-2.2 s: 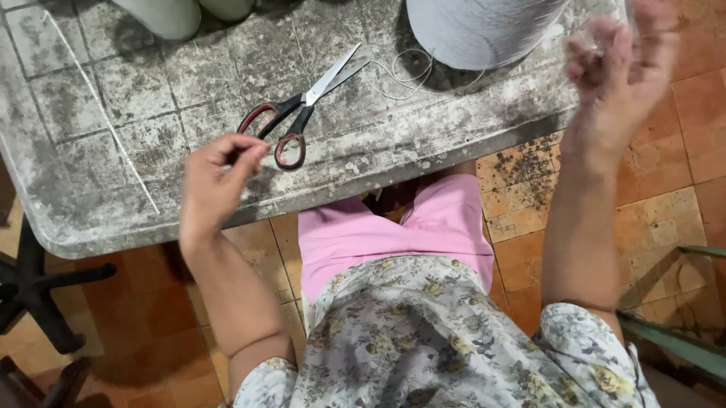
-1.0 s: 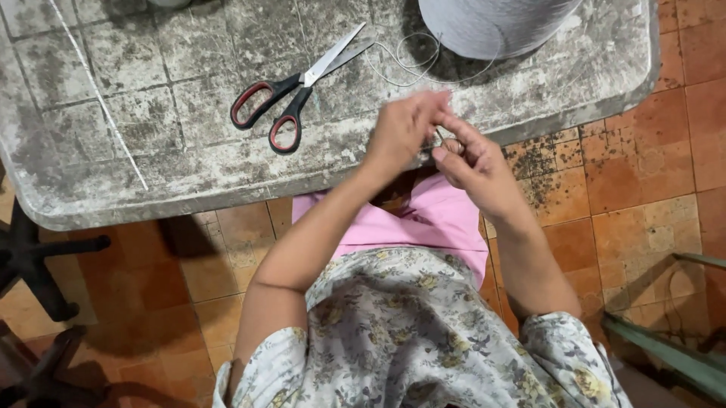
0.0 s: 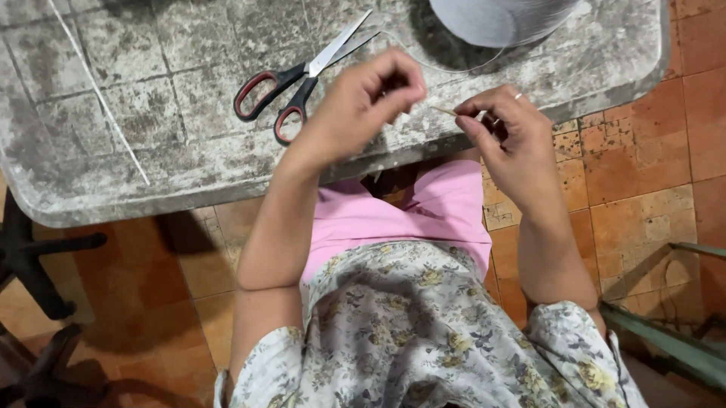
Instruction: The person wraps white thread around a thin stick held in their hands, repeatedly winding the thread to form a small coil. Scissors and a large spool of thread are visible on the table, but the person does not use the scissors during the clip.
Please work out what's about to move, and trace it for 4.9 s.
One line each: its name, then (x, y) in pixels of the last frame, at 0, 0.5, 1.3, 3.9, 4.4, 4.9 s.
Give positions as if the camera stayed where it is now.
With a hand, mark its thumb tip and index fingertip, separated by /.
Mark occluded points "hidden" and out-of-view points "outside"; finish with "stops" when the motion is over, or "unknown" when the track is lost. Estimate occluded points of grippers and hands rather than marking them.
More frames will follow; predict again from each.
thin brown stick: (451, 112) (557, 136) (561, 133) (564, 195) (563, 216) (666, 167)
white thread strand: (408, 51) (388, 42) (395, 40) (399, 166) (354, 84) (342, 68)
left hand: (420, 92)/(418, 97) (423, 135)/(433, 118) (423, 117)/(425, 110) unknown
right hand: (459, 119)/(460, 113) (433, 131)/(440, 107) (429, 124)/(431, 116) (416, 197)/(409, 193) (443, 209)/(432, 203) (536, 145)/(537, 139)

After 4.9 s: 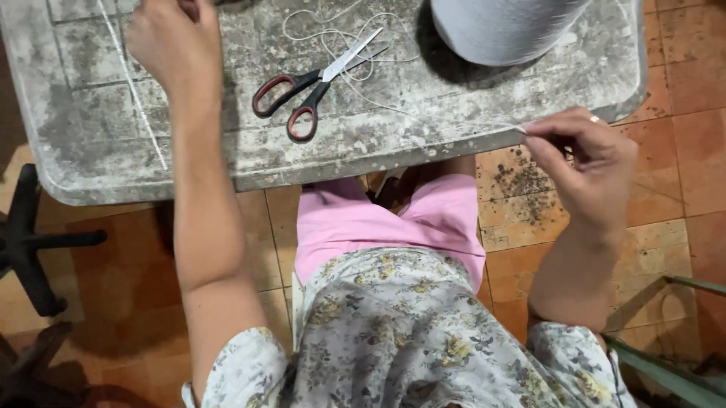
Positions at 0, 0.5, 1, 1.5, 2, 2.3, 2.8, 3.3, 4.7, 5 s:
thin brown stick: (635, 156) (564, 146) (558, 137) (553, 133) (546, 134) (547, 130) (538, 122) (528, 120) (528, 103) (534, 93)
white thread strand: (354, 62) (343, 61) (341, 50) (341, 49) (337, 51) (340, 52) (340, 53) (341, 57) (344, 56) (345, 54)
left hand: (211, 0)/(199, 1) (435, 137)/(443, 90) (423, 119)/(426, 112) (415, 122)/(423, 114) (410, 120)/(408, 126) (417, 130)/(419, 142) (417, 134)/(416, 147) (410, 118)/(417, 131) (416, 113)/(415, 134) (422, 136)/(427, 142)
right hand: (524, 139)/(524, 133) (446, 117)/(445, 113) (447, 128)/(444, 110) (440, 122)/(437, 112) (441, 126)/(426, 114) (436, 111)/(431, 107) (432, 105)/(425, 111) (423, 110)/(421, 117) (420, 108)/(425, 111) (430, 101)/(429, 106)

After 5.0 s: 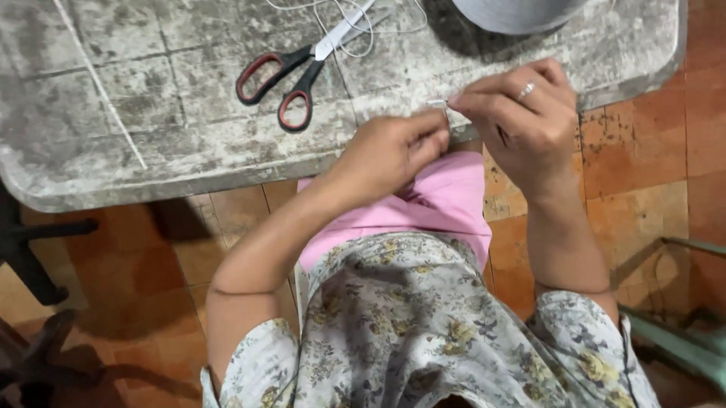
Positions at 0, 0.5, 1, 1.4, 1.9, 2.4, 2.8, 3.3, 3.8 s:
thin brown stick: (588, 84) (577, 77) (582, 78) (581, 85) (569, 88) (565, 82) (565, 82) (572, 91) (578, 92)
left hand: (443, 131)/(446, 135) (442, 125)/(437, 144) (446, 131)/(438, 148) (429, 98)/(423, 124) (425, 133)/(428, 138) (433, 115)/(434, 135) (425, 83)/(421, 106) (424, 98)/(423, 123) (434, 111)/(437, 125)
right hand: (455, 92)/(453, 98) (447, 91)/(457, 92) (447, 90)/(452, 93) (448, 93)/(458, 94) (442, 93)/(444, 107) (444, 86)/(447, 93) (443, 86)/(446, 88) (451, 97)/(477, 92) (454, 92)/(470, 86)

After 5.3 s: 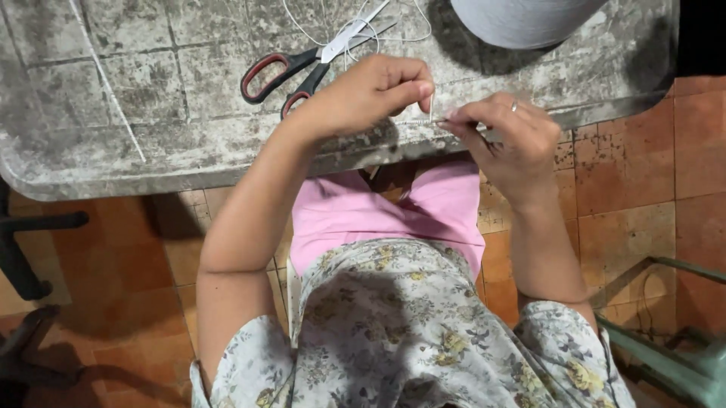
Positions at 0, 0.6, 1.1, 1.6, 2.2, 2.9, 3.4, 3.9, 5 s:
thin brown stick: (565, 122) (566, 106) (561, 100) (565, 99) (577, 109) (566, 114) (561, 115) (469, 119) (445, 44)
white thread strand: (357, 36) (360, 33) (363, 39) (362, 43) (364, 41) (356, 34) (376, 47) (385, 30) (383, 26)
left hand: (431, 89)/(424, 112) (426, 85)/(424, 106) (431, 100)/(429, 125) (444, 131)/(444, 148) (432, 99)/(472, 68) (439, 85)/(425, 106) (419, 154)/(434, 145) (431, 177)/(431, 168) (455, 96)/(451, 89)
right hand: (446, 119)/(459, 114) (442, 111)/(450, 109) (440, 101)/(442, 103) (450, 94)/(451, 100) (460, 106)/(461, 99) (445, 114)/(458, 105) (430, 144)/(431, 146) (448, 156)/(439, 160) (445, 115)/(442, 115)

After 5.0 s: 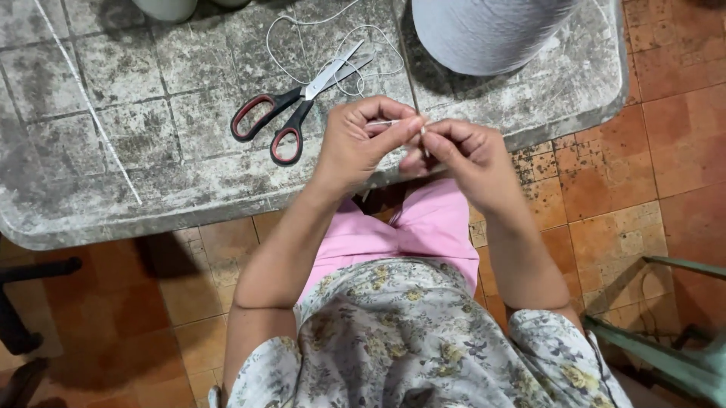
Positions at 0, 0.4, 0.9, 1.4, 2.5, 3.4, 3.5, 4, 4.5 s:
thin brown stick: (408, 79) (403, 79) (395, 89) (397, 87) (398, 82) (388, 79) (387, 78) (397, 85) (404, 88)
right hand: (415, 141)/(413, 141) (417, 139)/(404, 154) (427, 156)/(419, 185) (430, 148)/(421, 162) (430, 136)/(416, 140) (423, 127)/(409, 138) (423, 127)/(409, 140) (417, 132)/(418, 136) (431, 142)/(416, 143)

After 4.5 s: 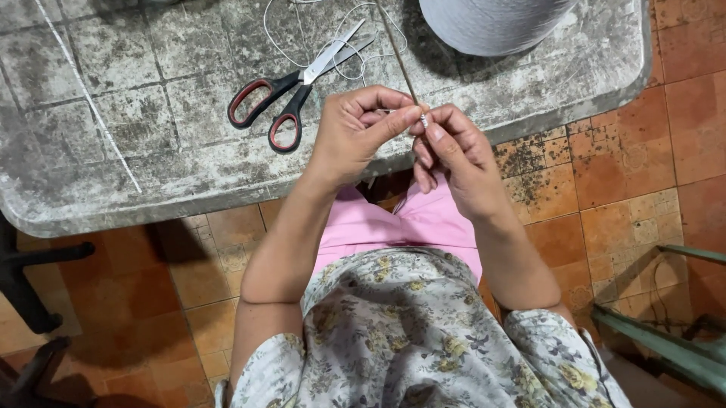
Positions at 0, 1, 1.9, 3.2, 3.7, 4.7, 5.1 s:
thin brown stick: (403, 68) (386, 70) (393, 75) (407, 78) (397, 79) (411, 74) (427, 83)
white thread strand: (349, 54) (348, 56) (350, 58) (347, 62) (351, 71) (348, 74) (347, 76)
left hand: (425, 109)/(421, 102) (417, 100)/(413, 97) (421, 116)/(418, 115) (427, 126)/(424, 122) (432, 139)/(413, 128) (421, 110)/(422, 101) (428, 126)/(427, 124)
right hand: (432, 126)/(416, 128) (419, 119)/(422, 112) (431, 126)/(428, 130) (418, 141)/(406, 151) (423, 156)/(417, 180) (432, 125)/(424, 130) (423, 148)/(417, 150)

